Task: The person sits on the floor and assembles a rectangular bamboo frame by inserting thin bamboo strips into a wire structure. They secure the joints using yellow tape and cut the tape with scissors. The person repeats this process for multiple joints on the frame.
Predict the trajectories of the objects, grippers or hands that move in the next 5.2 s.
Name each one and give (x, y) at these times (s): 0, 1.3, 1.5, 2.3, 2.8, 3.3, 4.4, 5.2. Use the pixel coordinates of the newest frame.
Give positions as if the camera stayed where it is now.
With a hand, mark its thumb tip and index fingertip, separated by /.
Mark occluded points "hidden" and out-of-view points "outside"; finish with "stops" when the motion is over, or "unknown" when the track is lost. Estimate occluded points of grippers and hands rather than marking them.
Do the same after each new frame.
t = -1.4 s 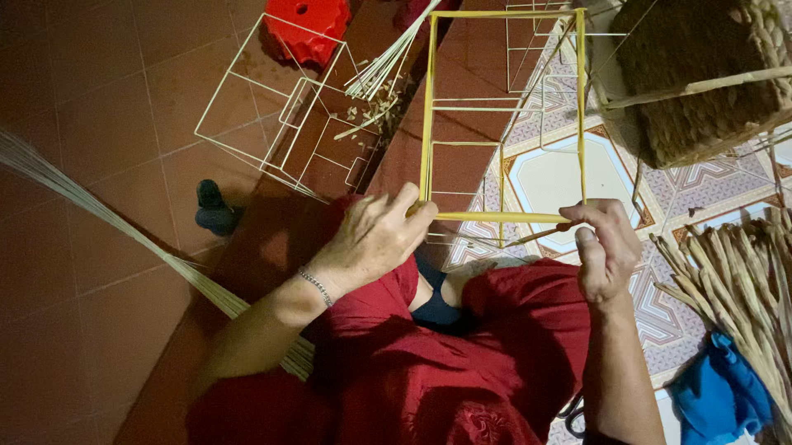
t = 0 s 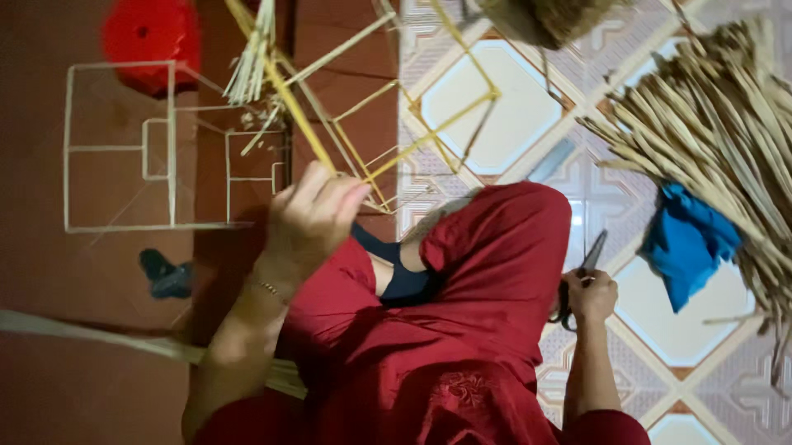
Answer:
wire box frame with yellow taped edges: (371, 87) (366, 69) (399, 88) (386, 82) (386, 82) (386, 82) (397, 69) (376, 103)
black-handled scissors: (580, 279) (561, 272) (493, 294) (384, 259) (595, 222) (572, 268) (535, 265) (535, 265)
thin, nearly used-up yellow tape roll: hidden hidden hidden (346, 216) (356, 233) (385, 219) (332, 101) (336, 160)
left hand: (364, 189)/(363, 183) (335, 200)/(335, 197) (354, 206)/(351, 195) (347, 215)/(344, 212) (352, 229)/(346, 226) (384, 222)/(382, 217) (309, 47)/(312, 55) (307, 132)/(315, 133)
right hand: (567, 270)/(585, 273) (555, 280)/(539, 247) (500, 324)/(480, 276) (437, 273)/(416, 233) (617, 272)/(606, 228) (560, 283)/(586, 276) (449, 186)/(445, 190) (475, 143)/(451, 150)

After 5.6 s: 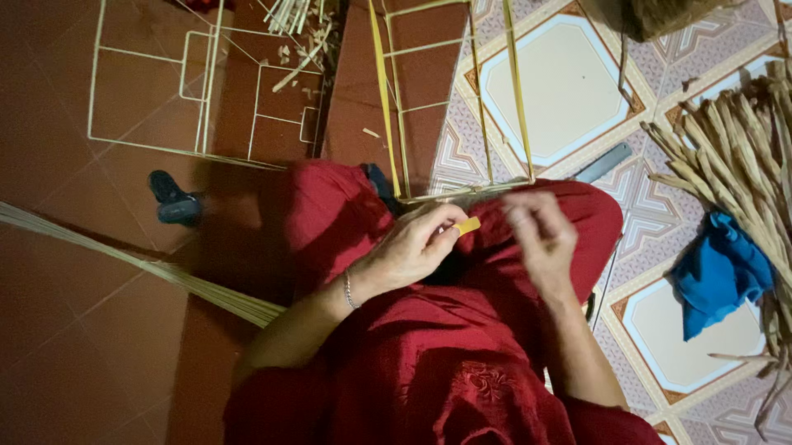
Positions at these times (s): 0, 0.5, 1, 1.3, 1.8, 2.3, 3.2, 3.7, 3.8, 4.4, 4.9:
thin, nearly used-up yellow tape roll: (458, 230) (436, 244) (425, 255) (426, 247) (446, 245) (429, 237) (468, 212) (462, 213) (454, 218) (379, 212) (371, 205)
left hand: (456, 232)/(463, 224) (435, 243)/(431, 241) (425, 251)/(420, 250) (423, 247)/(420, 245) (439, 246)/(441, 242) (437, 240)/(438, 230) (477, 218)/(475, 213) (462, 228)/(466, 218) (459, 225)/(464, 212) (405, 206)/(379, 208) (398, 199)/(410, 191)
right hand: (518, 210)/(511, 200) (498, 203)/(492, 191) (486, 184)/(483, 186) (504, 218)/(506, 218) (487, 250)/(489, 232) (458, 233)/(457, 230) (529, 189)/(534, 197) (528, 184)/(548, 172) (529, 183)/(547, 172) (537, 185)/(552, 184) (534, 187)/(523, 178)

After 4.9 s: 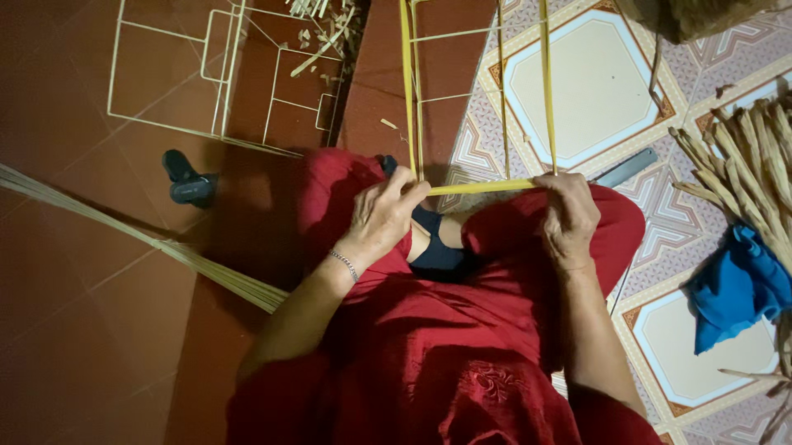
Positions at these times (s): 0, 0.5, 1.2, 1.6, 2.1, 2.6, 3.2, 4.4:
wire box frame with yellow taped edges: (479, 87) (480, 91) (498, 67) (504, 79) (488, 92) (470, 85) stops
black-handled scissors: (602, 313) (602, 313) (602, 313) (632, 265) (624, 264) (450, 271) (452, 271) (622, 270)
thin, nearly used-up yellow tape roll: (386, 198) (374, 192) (409, 184) (429, 179) hidden hidden hidden (441, 195)
left hand: (413, 193)/(426, 186) (421, 192)/(419, 191) (449, 171)/(444, 171) (447, 178)/(440, 146) (429, 183)/(429, 180) (426, 188)/(422, 185) (430, 187)/(425, 186) (440, 197)/(438, 195)
right hand: (552, 190)/(543, 180) (546, 181)/(545, 178) (585, 285)/(590, 286) (563, 293)/(591, 300) (635, 311)/(628, 285) (497, 289)/(483, 262) (496, 293)/(490, 260) (620, 281)/(647, 269)

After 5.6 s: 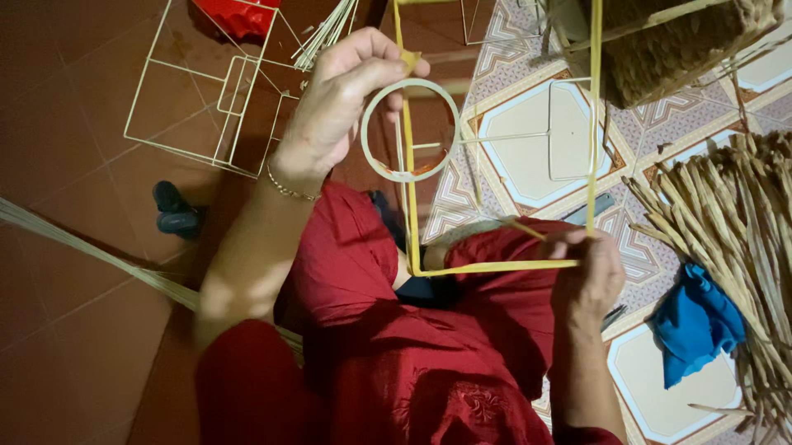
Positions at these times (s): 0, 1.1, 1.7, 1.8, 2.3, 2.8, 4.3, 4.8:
wire box frame with yellow taped edges: (497, 133) (492, 130) (492, 130) (492, 130) (492, 130) (492, 130) hidden (415, 89)
thin, nearly used-up yellow tape roll: (411, 130) (438, 222) (391, 230) (396, 216) (394, 152) (404, 129) (639, 353) (644, 392)
left hand: (393, 69)/(397, 70) (439, 210)/(453, 189) (377, 254)/(394, 236) (353, 236)/(379, 213) (398, 127)/(403, 123) (391, 103)/(398, 97) unknown
right hand: (599, 241)/(568, 240) (481, 205)/(491, 192) (492, 204)/(497, 200) (499, 195)/(501, 189) (514, 134)/(523, 131) (524, 126)/(533, 124) (583, 355)/(590, 372) (604, 391)/(599, 397)

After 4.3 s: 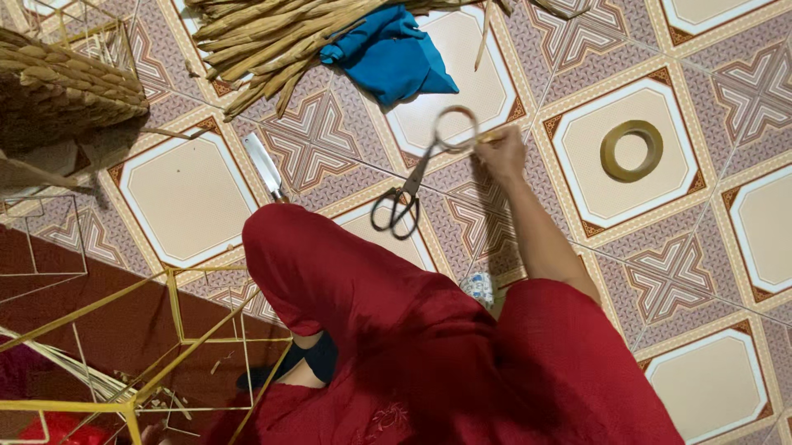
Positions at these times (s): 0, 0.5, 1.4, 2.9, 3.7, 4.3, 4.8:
wire box frame with yellow taped edges: hidden (141, 355) (147, 357) (143, 355) (72, 444) stops
thin, nearly used-up yellow tape roll: (455, 129) (499, 132) (467, 132) (491, 180) (491, 180) hidden hidden
thick, full yellow tape roll: (631, 151) (631, 151) (631, 151) (633, 155) (220, 273) hidden outside
right hand: (474, 142)/(494, 136) (517, 126)/(522, 133) (481, 152)/(490, 147) (600, 162)/(630, 147) (379, 185)/(364, 163) outside/(158, 434) (215, 424)/(165, 405)

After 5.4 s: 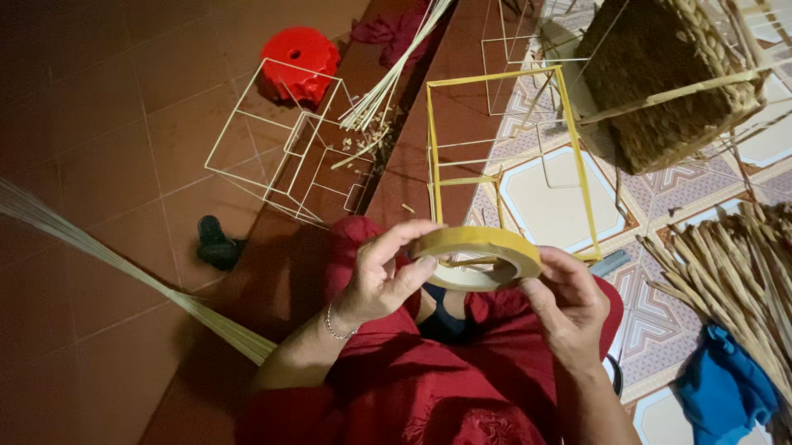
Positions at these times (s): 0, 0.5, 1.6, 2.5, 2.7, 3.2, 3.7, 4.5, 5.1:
thick, full yellow tape roll: (474, 257) (449, 265) (427, 270) (392, 254) (387, 254) (373, 264) (374, 267) (376, 263) (381, 259)
left hand: (428, 262)/(437, 231) (423, 255)/(432, 230) (394, 242)/(417, 217) (421, 277)/(431, 253) (419, 279)/(427, 261) (418, 277)/(419, 253) (420, 280)/(422, 252) (420, 277)/(423, 253) (424, 276)/(429, 259)
right hand: (530, 283)/(539, 252) (507, 284)/(510, 255) (483, 298)/(485, 267) (424, 296)/(443, 267) (431, 288)/(443, 268) (435, 276)/(438, 267) (439, 280)/(440, 270) (441, 277)/(443, 269) (448, 270)/(455, 275)

